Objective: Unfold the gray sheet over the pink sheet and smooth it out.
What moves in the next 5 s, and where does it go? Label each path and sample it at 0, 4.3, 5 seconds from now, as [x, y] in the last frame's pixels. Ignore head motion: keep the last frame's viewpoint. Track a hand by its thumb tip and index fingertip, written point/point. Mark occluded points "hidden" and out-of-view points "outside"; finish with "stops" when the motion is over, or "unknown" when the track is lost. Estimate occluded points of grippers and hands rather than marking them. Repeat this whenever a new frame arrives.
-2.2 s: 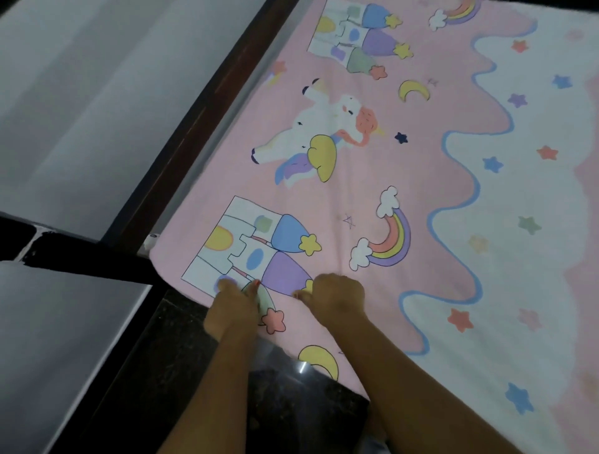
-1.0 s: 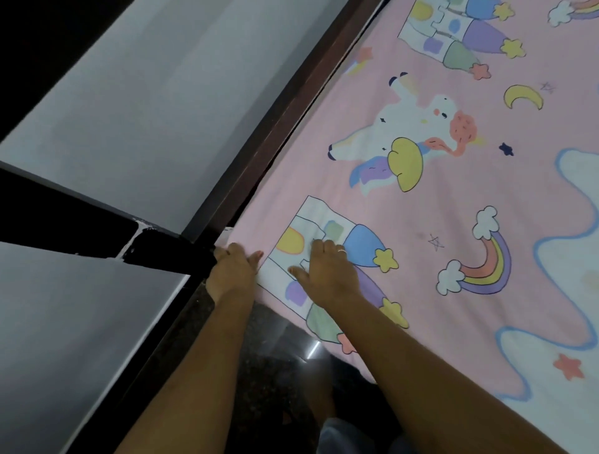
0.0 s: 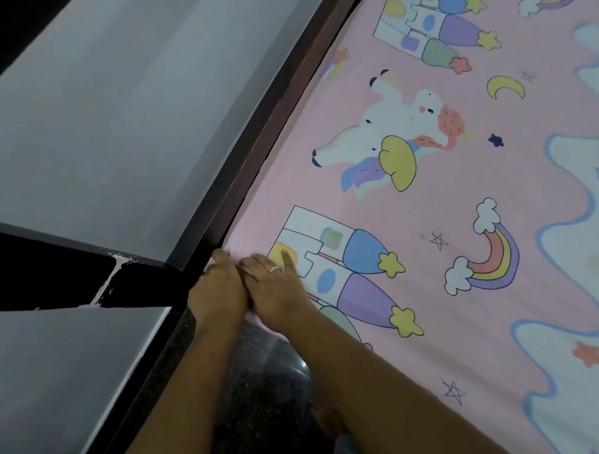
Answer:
pink unicorn sheet: [459, 206] [503, 233] [503, 233]
left hand: [228, 264]/[218, 255] [559, 243]/[572, 218] [420, 245]/[412, 217]
right hand: [239, 304]/[236, 264] outside [450, 253]/[466, 231]

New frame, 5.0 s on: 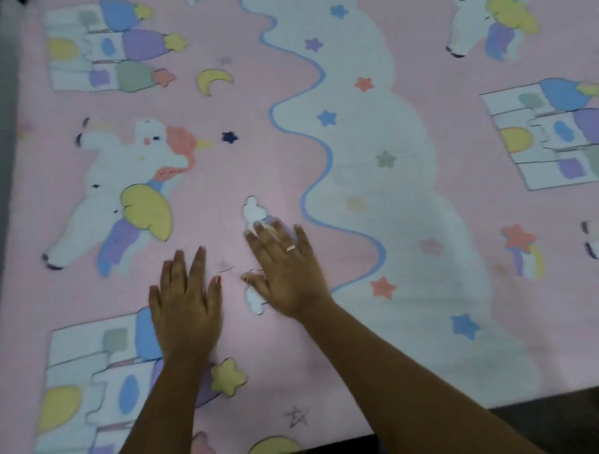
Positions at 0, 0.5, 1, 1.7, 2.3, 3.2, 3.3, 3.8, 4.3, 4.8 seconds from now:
left hand: [215, 280]/[199, 254] [57, 398]/[45, 366] [81, 409]/[54, 370] [314, 270]/[301, 245] [528, 251]/[514, 224] outside outside/[581, 394] outside unknown
right hand: [245, 270]/[254, 235] [82, 413]/[84, 376] [131, 379]/[105, 346] [411, 248]/[410, 223] [539, 262]/[521, 248] outside outside outside unknown

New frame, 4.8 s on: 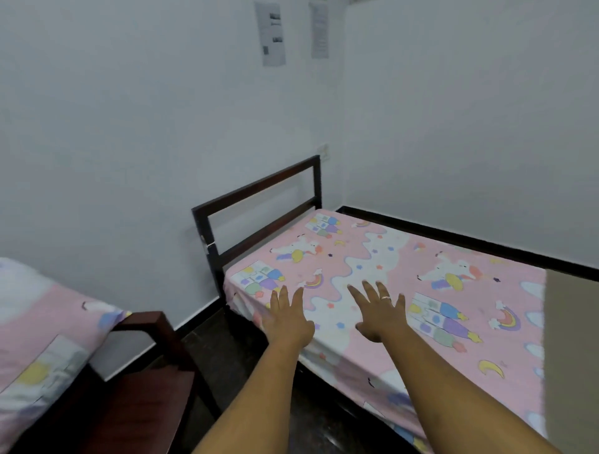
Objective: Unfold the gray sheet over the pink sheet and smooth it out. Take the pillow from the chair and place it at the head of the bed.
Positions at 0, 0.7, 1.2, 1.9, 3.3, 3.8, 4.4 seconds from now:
pink and white pillow: [37, 342] [37, 342] [37, 342] [37, 342] outside outside [167, 249]
left hand: [306, 317]/[298, 283] [121, 353]/[107, 323] outside outside outside outside [79, 224]/[75, 247]
right hand: [361, 318]/[352, 281] [186, 336]/[175, 300] [3, 406]/outside outside outside outside [190, 196]/[193, 207]

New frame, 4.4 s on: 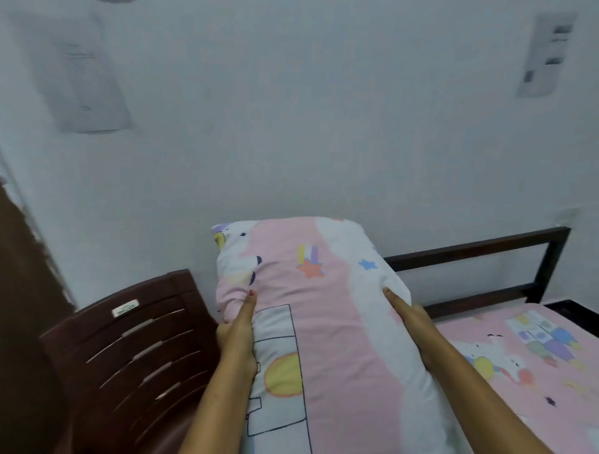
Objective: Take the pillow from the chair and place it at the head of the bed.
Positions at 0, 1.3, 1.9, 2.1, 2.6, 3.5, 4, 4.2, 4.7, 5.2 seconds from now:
pink and white pillow: [332, 360] [438, 319] [474, 325] [491, 318] [478, 308] [453, 315] [454, 317] [464, 318] [475, 316] [467, 310]
left hand: [254, 289]/[244, 306] [466, 281]/[460, 269] [426, 281]/[417, 282] [443, 265]/[435, 276] [450, 264]/[447, 277] [416, 279]/[410, 285] [441, 288]/[429, 283] [452, 291]/[447, 288] [459, 294]/[458, 293] [458, 279]/[453, 277]
right hand: [383, 289]/[379, 298] [471, 279]/[466, 274] [514, 278]/[507, 279] [534, 268]/[524, 268] [516, 262]/[509, 261] [461, 318]/[464, 291] [452, 304]/[470, 295] [467, 276]/[485, 284] [482, 276]/[496, 280] [474, 266]/[496, 262]

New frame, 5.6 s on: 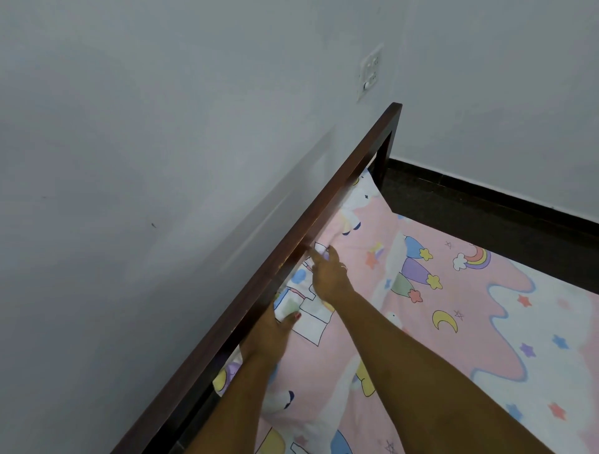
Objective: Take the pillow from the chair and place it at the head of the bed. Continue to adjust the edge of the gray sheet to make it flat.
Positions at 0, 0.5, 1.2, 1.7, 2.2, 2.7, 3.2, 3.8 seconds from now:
left hand: [301, 309]/[286, 302] [294, 378]/[287, 327] outside/[329, 424] outside unknown
right hand: [317, 269]/[309, 246] [337, 325]/[328, 286] outside/[385, 404] outside unknown

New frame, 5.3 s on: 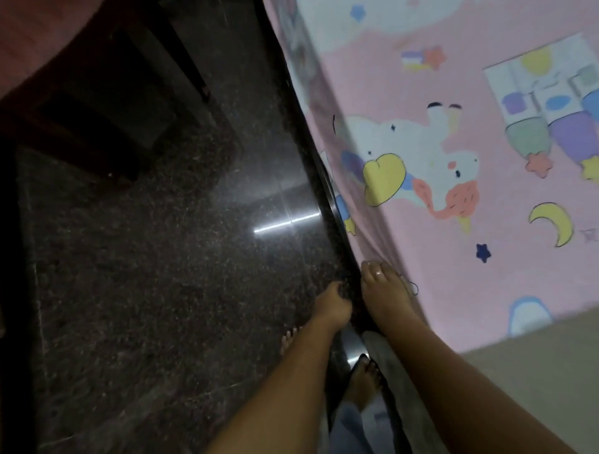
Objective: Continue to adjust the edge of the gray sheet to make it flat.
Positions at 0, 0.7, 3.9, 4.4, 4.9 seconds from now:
pink unicorn sheet: [459, 150] [445, 195] [435, 167] [438, 160] hidden
left hand: [345, 297]/[342, 282] [363, 245]/[355, 250] [309, 336]/[313, 335] [300, 344]/[304, 346] unknown
right hand: [373, 289]/[376, 273] [360, 283]/[350, 254] [377, 258]/[365, 240] [374, 260]/[354, 230] unknown

